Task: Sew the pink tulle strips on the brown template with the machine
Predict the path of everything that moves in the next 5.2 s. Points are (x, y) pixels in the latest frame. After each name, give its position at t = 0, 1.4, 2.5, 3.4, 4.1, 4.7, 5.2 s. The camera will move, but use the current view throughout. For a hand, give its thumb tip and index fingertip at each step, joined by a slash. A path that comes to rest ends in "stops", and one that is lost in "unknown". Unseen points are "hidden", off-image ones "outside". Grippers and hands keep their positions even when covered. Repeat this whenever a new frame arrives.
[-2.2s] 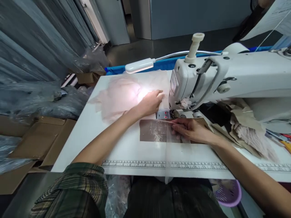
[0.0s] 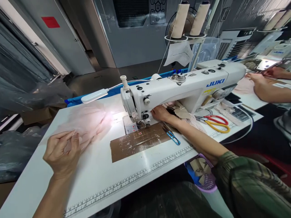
sheer pink tulle strip: (75, 134) (136, 146) (138, 153) (136, 146) (126, 155) (134, 161) (134, 145)
left hand: (79, 135)/(79, 132) (125, 134)/(126, 131) (139, 152)/(141, 154) (128, 139)/(131, 131) (121, 138)/(122, 130) (130, 149)/(135, 133) (119, 134)/(124, 130)
right hand: (152, 112)/(151, 111) (155, 133)/(149, 134) (135, 138)/(130, 130) (137, 149)/(146, 144) (143, 148)/(149, 140) (140, 159)/(130, 158) (145, 132)/(147, 131)

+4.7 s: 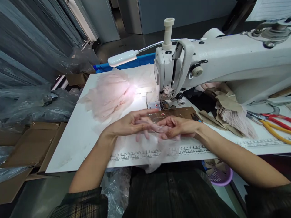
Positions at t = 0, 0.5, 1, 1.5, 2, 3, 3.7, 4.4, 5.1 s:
sheer pink tulle strip: (156, 140) (155, 123) (153, 124) (152, 123) (152, 118) (155, 119) stops
left hand: (154, 128)/(160, 112) (142, 109)/(147, 106) (154, 113)/(156, 116) (156, 114)/(155, 114) (150, 105)/(151, 103) (156, 133)/(156, 132) (155, 132)/(155, 131) (156, 132)/(159, 130) (159, 138)/(158, 123)
right hand: (164, 142)/(151, 136) (170, 114)/(171, 113) (159, 123)/(162, 122) (160, 129)/(165, 131) (163, 129)/(155, 122) (168, 115)/(162, 113) (169, 118)/(159, 115) (169, 118)/(160, 114) (170, 123)/(160, 122)

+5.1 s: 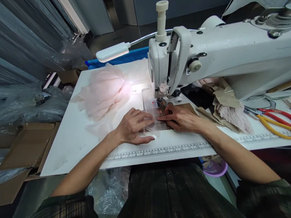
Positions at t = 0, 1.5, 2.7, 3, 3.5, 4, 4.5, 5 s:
left hand: (155, 138)/(154, 122) (154, 121)/(155, 109) (157, 116)/(157, 106) (157, 116)/(157, 106) (157, 117)/(157, 110) (158, 118)/(158, 110) (155, 118)/(156, 119) (156, 122)/(157, 121)
right hand: (167, 121)/(157, 120) (167, 121)/(157, 120) (166, 118)/(158, 115) (166, 118)/(158, 115) (166, 116)/(159, 111) (170, 109)/(167, 110) (170, 110)/(165, 110) (168, 123)/(158, 123)

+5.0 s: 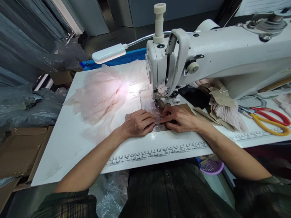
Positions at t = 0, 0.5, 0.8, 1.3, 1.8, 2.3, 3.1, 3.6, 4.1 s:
sheer pink tulle strip: (154, 114) (155, 113) (154, 113) (154, 113) (152, 110) (151, 107) (151, 106) (148, 99) (147, 98)
left hand: (154, 124)/(156, 123) (155, 124)/(156, 124) (156, 125)/(157, 124) (155, 125)/(157, 124) (155, 127)/(155, 125) (156, 125)/(156, 119) (155, 120)/(155, 111) (155, 118)/(155, 107) (154, 117)/(154, 105)
right hand: (167, 124)/(156, 124) (167, 123)/(156, 123) (166, 117)/(156, 111) (167, 116)/(157, 112) (166, 118)/(157, 115) (163, 116)/(157, 110) (164, 116)/(157, 110) (167, 111)/(162, 111) (169, 108)/(169, 109)

